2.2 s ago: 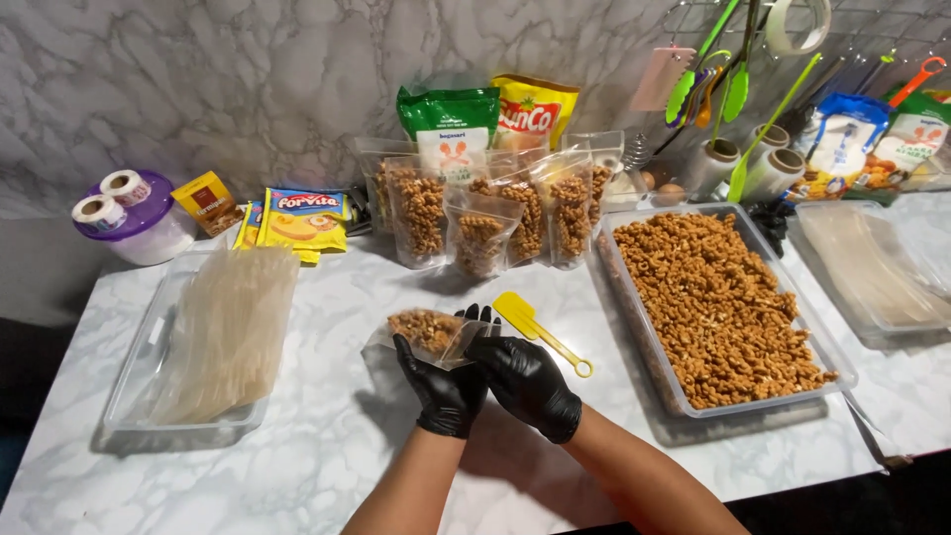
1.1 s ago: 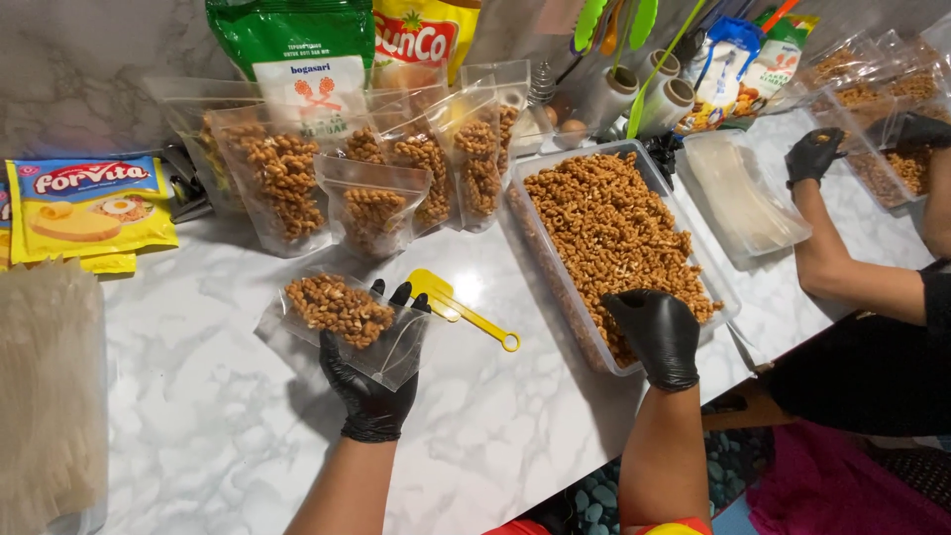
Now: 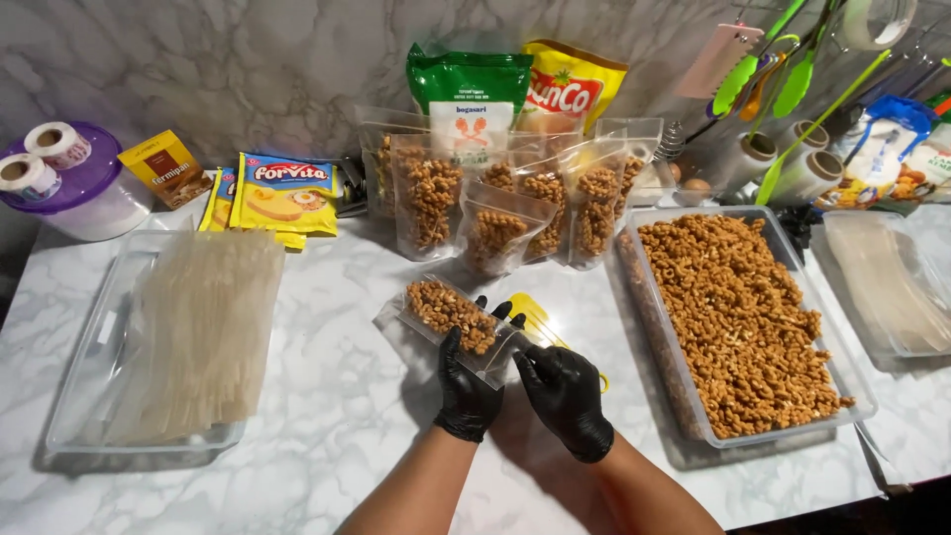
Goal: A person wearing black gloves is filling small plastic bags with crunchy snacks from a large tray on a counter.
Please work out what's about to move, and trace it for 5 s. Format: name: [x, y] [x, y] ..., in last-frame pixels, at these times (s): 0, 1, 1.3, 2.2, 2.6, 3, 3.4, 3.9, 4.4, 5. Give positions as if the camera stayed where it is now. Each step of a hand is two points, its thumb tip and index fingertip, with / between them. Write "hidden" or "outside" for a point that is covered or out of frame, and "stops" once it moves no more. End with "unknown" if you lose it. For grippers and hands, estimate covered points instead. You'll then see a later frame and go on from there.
brown twisted snack piece: hidden hidden hidden hidden [595, 369] [513, 360] hidden hidden hidden hidden
right hand: [524, 354]/[529, 361] [533, 398]/[521, 362] [650, 348]/[642, 330] [717, 361]/[718, 356] [601, 365]/[599, 354] [527, 370]/[522, 354] [535, 372]/[530, 352] [712, 338]/[716, 329] [698, 368]/[705, 361] [705, 366]/[707, 357]

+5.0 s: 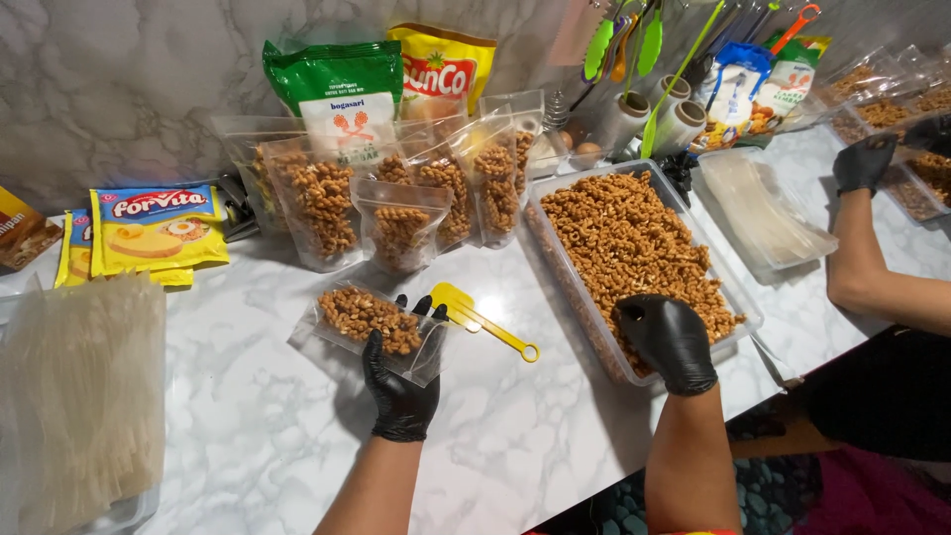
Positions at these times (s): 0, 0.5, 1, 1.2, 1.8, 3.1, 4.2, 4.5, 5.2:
brown twisted snack piece: hidden hidden hidden hidden hidden hidden [469, 342] [452, 353] [432, 349]
right hand: [620, 316]/[621, 307] [524, 333]/[519, 318] [450, 372]/[438, 344] [451, 387]/[434, 353] [589, 283]/[583, 274] [605, 280]/[605, 276] [472, 345]/[464, 330] [458, 360]/[457, 344] [463, 353]/[452, 345]

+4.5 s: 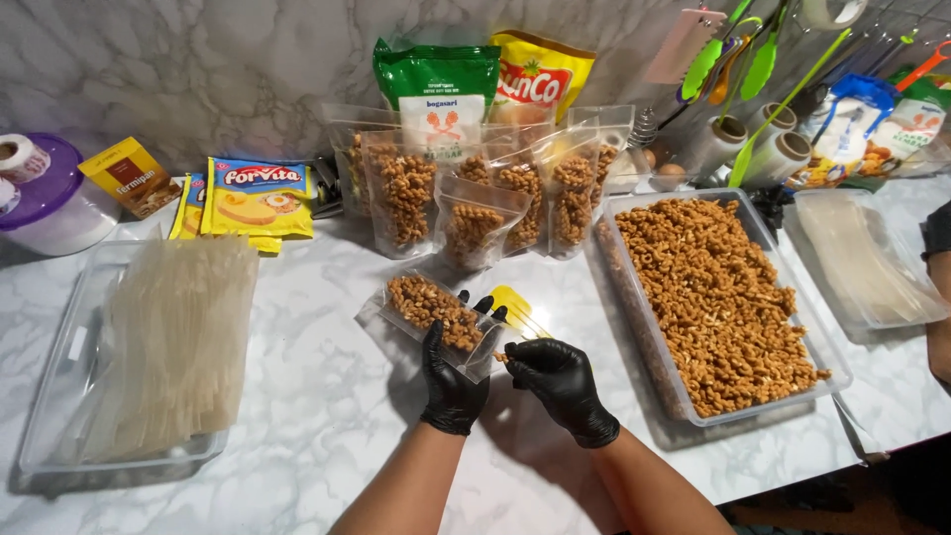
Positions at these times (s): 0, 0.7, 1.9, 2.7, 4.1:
brown twisted snack piece: [501, 357] [482, 349] hidden hidden hidden
left hand: [437, 305]/[458, 297] [438, 309]/[460, 295] [447, 328]/[466, 297] [446, 327]/[466, 294] [443, 314]/[461, 303]
right hand: [506, 365]/[508, 349] [512, 358]/[503, 349] [504, 395]/[489, 389] [695, 326]/[682, 314] [496, 357]/[497, 360]

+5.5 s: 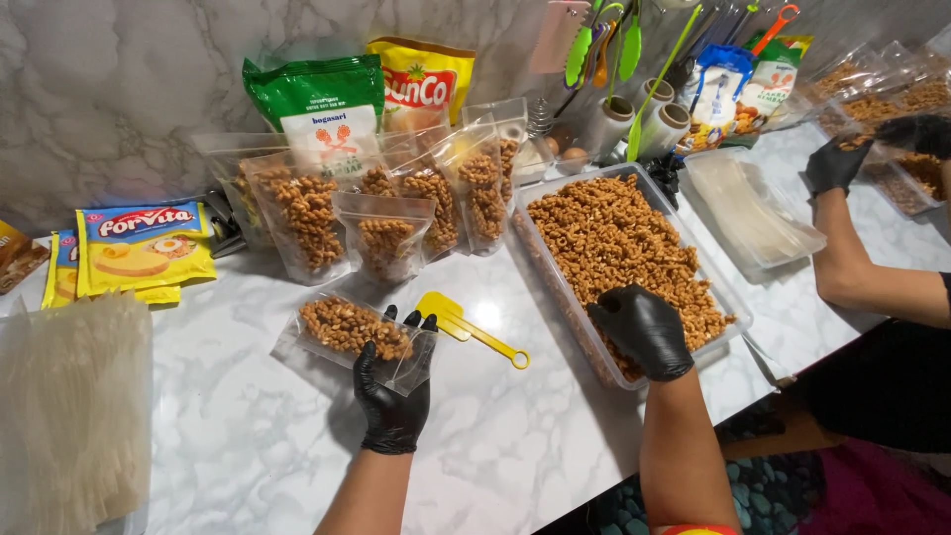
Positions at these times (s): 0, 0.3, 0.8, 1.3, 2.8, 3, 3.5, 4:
right hand: [588, 311]/[598, 305] [581, 307]/[595, 298] [599, 303]/[605, 289] [461, 393]/[462, 388] [424, 383]/[412, 362] [440, 384]/[414, 364] [448, 399]/[403, 374] [606, 316]/[614, 294]

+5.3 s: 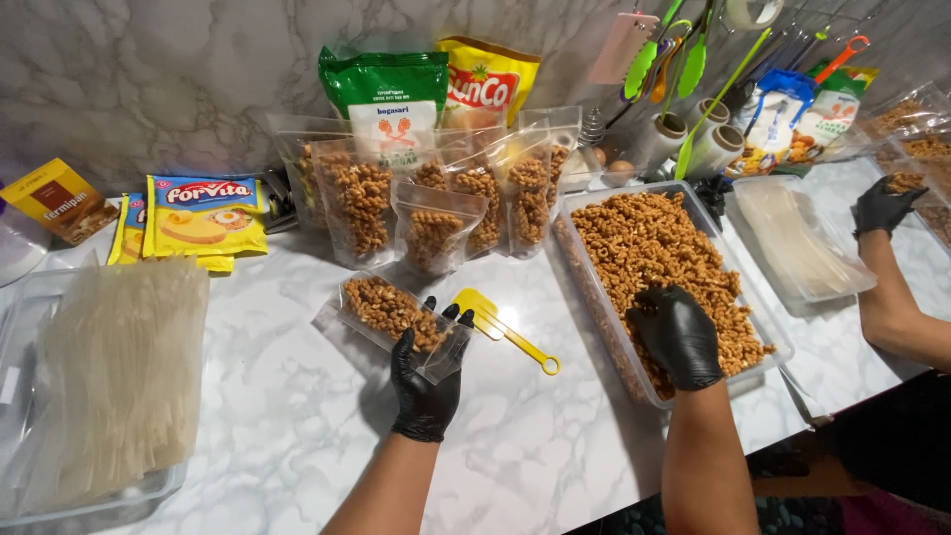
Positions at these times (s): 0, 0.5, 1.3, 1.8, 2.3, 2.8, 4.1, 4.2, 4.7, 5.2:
brown twisted snack piece: hidden hidden [502, 345] [460, 360] [460, 363] [456, 355] hidden hidden hidden hidden
left hand: [409, 324]/[421, 302] [407, 322]/[422, 301] [411, 319]/[421, 301] [410, 311]/[419, 302] [415, 314]/[423, 298] [415, 316]/[426, 302] [416, 310]/[435, 306] [417, 311]/[430, 307] [411, 311]/[445, 302] [417, 326]/[423, 303]
right hand: [628, 309]/[631, 294] [659, 295]/[658, 281] [498, 350]/[502, 333] [465, 364]/[469, 349] [460, 361]/[460, 352] [460, 362]/[466, 351] [465, 390]/[449, 365] [466, 379]/[452, 359] [471, 384]/[455, 369] [644, 307]/[639, 298]

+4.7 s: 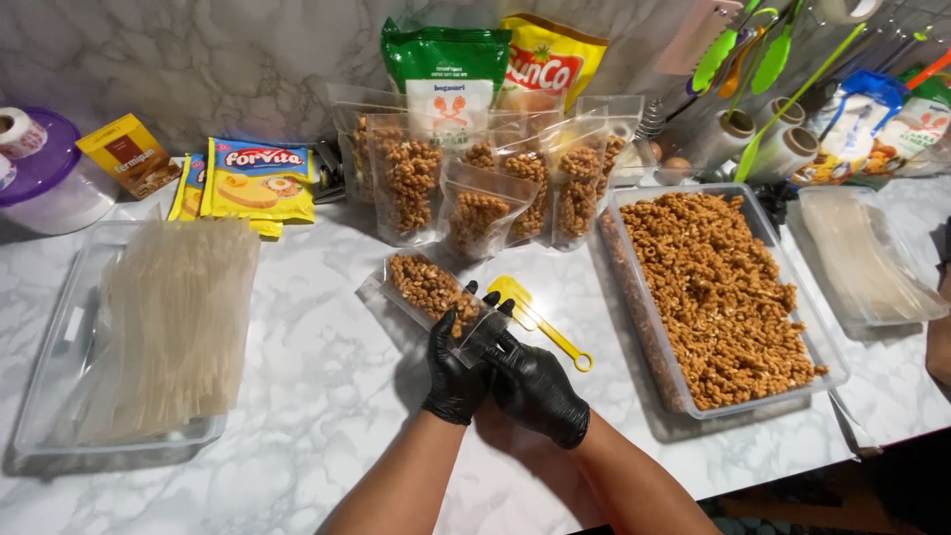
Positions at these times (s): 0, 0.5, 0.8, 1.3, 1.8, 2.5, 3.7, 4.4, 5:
brown twisted snack piece: hidden hidden hidden hidden [583, 337] [477, 335] hidden hidden hidden
left hand: [449, 293]/[483, 287] [454, 309]/[461, 286] [454, 307]/[455, 285] [455, 303]/[452, 285] [452, 302]/[461, 287] [452, 301]/[464, 283] [445, 314]/[474, 283] [448, 313]/[473, 282] [453, 304]/[462, 286]
right hand: [501, 373]/[487, 356] [692, 314]/[687, 304] [688, 326]/[694, 323] [690, 317]/[701, 317] [593, 354]/[599, 347] [507, 363]/[502, 356] [671, 306]/[673, 304] [679, 300]/[681, 294] [674, 298]/[669, 272]

